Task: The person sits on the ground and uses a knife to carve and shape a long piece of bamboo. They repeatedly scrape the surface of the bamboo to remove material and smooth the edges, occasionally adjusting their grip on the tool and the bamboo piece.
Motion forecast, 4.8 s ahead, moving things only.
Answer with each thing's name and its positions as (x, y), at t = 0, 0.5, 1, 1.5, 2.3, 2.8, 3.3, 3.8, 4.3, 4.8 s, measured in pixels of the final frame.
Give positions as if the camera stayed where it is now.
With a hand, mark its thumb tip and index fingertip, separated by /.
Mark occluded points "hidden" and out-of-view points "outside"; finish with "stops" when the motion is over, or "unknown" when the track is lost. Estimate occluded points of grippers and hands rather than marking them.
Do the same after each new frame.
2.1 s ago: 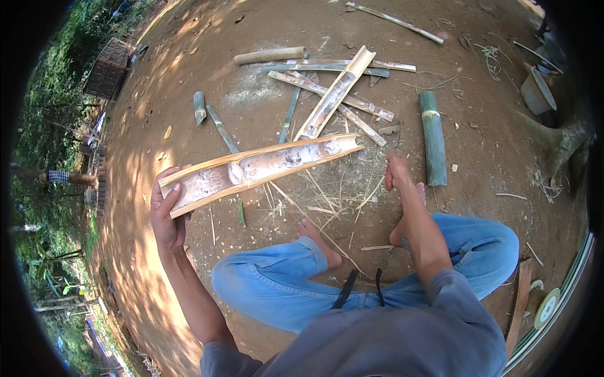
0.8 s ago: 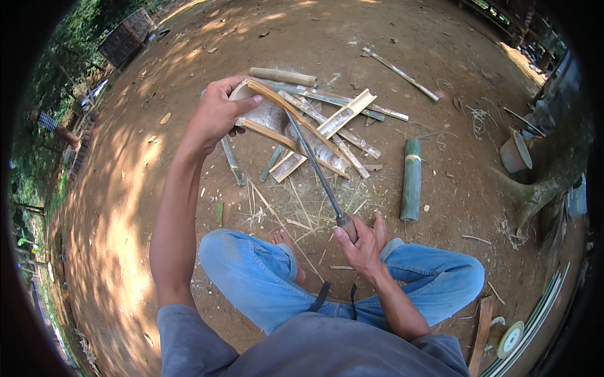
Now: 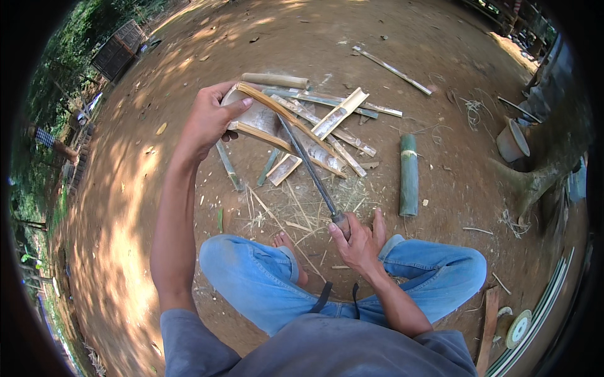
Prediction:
half-split bamboo piece: (286, 130) (291, 129) (275, 142) (233, 178) (255, 141) (247, 149) (238, 150) (239, 146) (248, 130) (265, 127)
long knife with red handle: (313, 172) (314, 167) (326, 166) (298, 207) (273, 169) (310, 199) (324, 208) (328, 218) (298, 178) (277, 86)
long thin bamboo strip: hidden hidden hidden (246, 150) (267, 121) (265, 123) (238, 132) (255, 130) (274, 113) (272, 74)
left hand: (252, 103)/(258, 93) (258, 101)/(259, 94) (218, 115)/(221, 115) (154, 143)/(158, 137) (208, 90)/(209, 96) (188, 96)/(191, 98) (175, 92)/(179, 91) (178, 92)/(181, 91) (201, 80)/(195, 80) (224, 68)/(212, 73)
right hand: (332, 225)/(340, 219) (330, 214)/(340, 221) (327, 196)/(335, 197) (294, 234)/(294, 235) (291, 218)/(297, 218) (310, 223)/(312, 225) (324, 229)/(323, 234) (328, 228)/(330, 236) (303, 208)/(309, 210) (286, 127)/(294, 141)

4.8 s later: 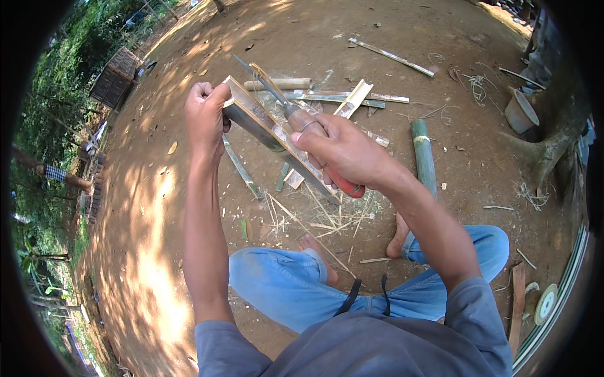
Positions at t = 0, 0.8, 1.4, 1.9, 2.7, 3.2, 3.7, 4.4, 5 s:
half-split bamboo piece: (276, 139) (258, 169) (256, 188) (260, 187) (263, 187) (260, 188) (264, 193) (261, 206) (263, 214)
long knife with red handle: (281, 99) (319, 131) (215, 188) (208, 186) (209, 186) (239, 188) (254, 183) (227, 207) (223, 222)
long thin bamboo strip: (274, 88) (360, 126) stops
left hand: (225, 88)/(214, 94) (188, 146)/(190, 144) (190, 178)/(189, 178) (191, 177)/(190, 164) (195, 178)/(193, 174) (192, 180)/(191, 176) (195, 186)/(194, 184) (188, 208)/(184, 205) (186, 228)/(184, 227)
right hand: (297, 139)/(306, 150) (332, 197)/(336, 186) (272, 246)/(278, 224) (272, 247)/(274, 220) (278, 248)/(277, 222) (291, 243)/(294, 219) (298, 238)/(302, 224) (295, 258)/(293, 239) (299, 262)/(295, 240)

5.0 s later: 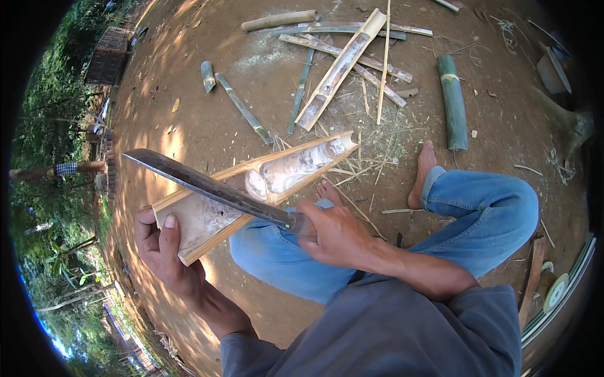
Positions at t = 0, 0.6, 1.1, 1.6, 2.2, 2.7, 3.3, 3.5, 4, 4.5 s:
half-split bamboo piece: (260, 183) (261, 182) (263, 191) (259, 189) (255, 188) (252, 188) (249, 154) (250, 161) (252, 157) (246, 152)
long knife with red handle: (219, 191) (237, 195) (261, 184) (321, 156) (335, 150) (340, 151) (267, 168) (323, 160) (299, 166) (351, 156)
left hand: (168, 220)/(167, 216) (169, 230)/(168, 225) (166, 242)/(165, 232) (158, 240)/(153, 228) (147, 235)/(143, 222) (141, 231)/(140, 220) (139, 185)/(139, 161) (143, 202)/(142, 173) (138, 194)/(137, 164) (127, 183)/(131, 157)
right hand: (311, 230)/(306, 203) (309, 232)/(306, 213) (325, 219)/(323, 198) (344, 189)/(350, 182) (354, 177)/(357, 169) (365, 176)/(368, 170) (317, 205)/(322, 195) (344, 199)/(348, 192) (342, 198)/(346, 196) (368, 185)/(370, 182)

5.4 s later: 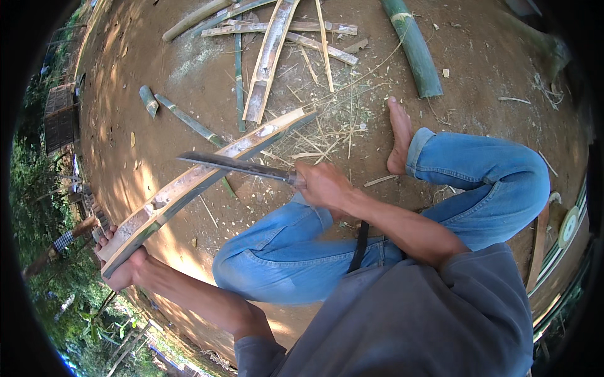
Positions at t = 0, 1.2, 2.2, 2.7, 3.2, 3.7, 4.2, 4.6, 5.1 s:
half-split bamboo piece: (193, 182) (199, 201) (202, 201) (202, 198) (202, 196) (200, 193) (199, 195) (197, 207) (195, 134)
long knife with red handle: (245, 168) (286, 143) (263, 156) (276, 145) (298, 131) (308, 131) (330, 122) (321, 109) (357, 127)
left hand: (101, 256)/(101, 246) (120, 297)/(104, 272) (121, 295)/(107, 272) (118, 293)/(104, 269) (117, 282)/(106, 263) (116, 282)/(105, 260) (121, 276)/(110, 257) (110, 281)/(104, 268) (65, 197)/(72, 135)
right hand: (303, 180)/(309, 174) (320, 175)/(324, 167) (315, 171)/(317, 164) (324, 161)/(325, 155) (338, 149)/(338, 144) (341, 147)/(345, 145) (356, 145)/(360, 142) (311, 144)/(317, 115) (280, 127)/(283, 114)

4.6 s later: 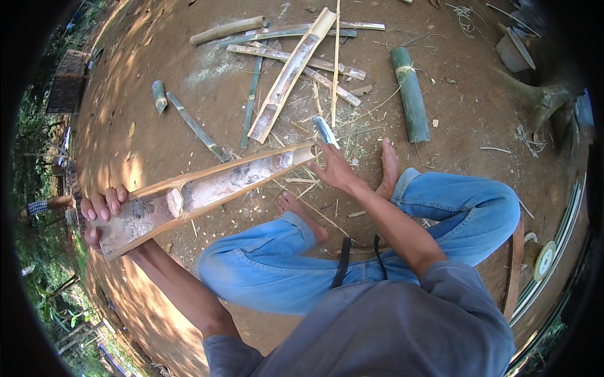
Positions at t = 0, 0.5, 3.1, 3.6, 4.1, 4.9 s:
half-split bamboo piece: (203, 191) (228, 119) (249, 78) (239, 90) (224, 111) (204, 167)
long knife with red handle: (327, 135) (362, 147) (383, 180) (383, 180) (346, 151) (337, 145)
left hand: (93, 234)/(91, 219) (91, 119)/(124, 69) (134, 15)/(125, 27) unknown
right hand: (310, 165)/(320, 141) (292, 140)/(296, 131) (205, 308)/(193, 278) (201, 295)/(181, 264) (352, 172)/(356, 179) (336, 170)/(345, 169)

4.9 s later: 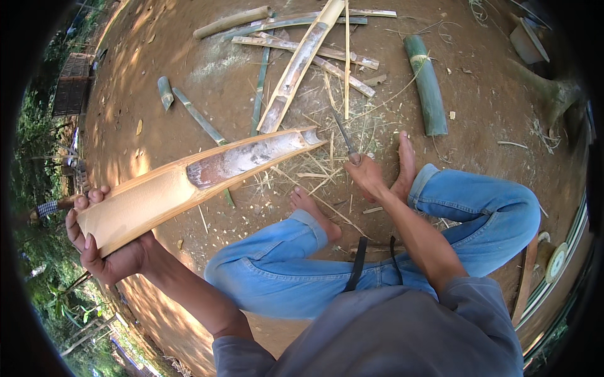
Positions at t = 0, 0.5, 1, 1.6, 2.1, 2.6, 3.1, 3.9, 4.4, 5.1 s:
half-split bamboo piece: (203, 176) (211, 201) (215, 200) (217, 199) (219, 194) (213, 191) (211, 193) (202, 167) (207, 172) (218, 190)
long knife with red handle: (347, 141) (236, 198) (241, 202) (268, 175) (289, 161) (303, 146) (313, 148) (301, 150) (324, 148) (327, 143)
left hand: (80, 241)/(65, 211) (108, 284)/(88, 262) (111, 290)/(90, 270) (108, 287)/(90, 264) (107, 281)/(91, 259) (99, 275)/(88, 253) (93, 269)/(86, 248) (71, 211)/(81, 202) (82, 235)/(84, 222) (96, 261)/(87, 246)
right hand: (347, 168)/(357, 165) (289, 225)/(295, 212) (307, 216)/(307, 206) (315, 195)/(321, 192) (322, 189)/(326, 186) (329, 177)/(331, 176) (338, 171)/(341, 172) (335, 168)/(338, 171) (337, 174)/(340, 176) (338, 164)/(343, 170)

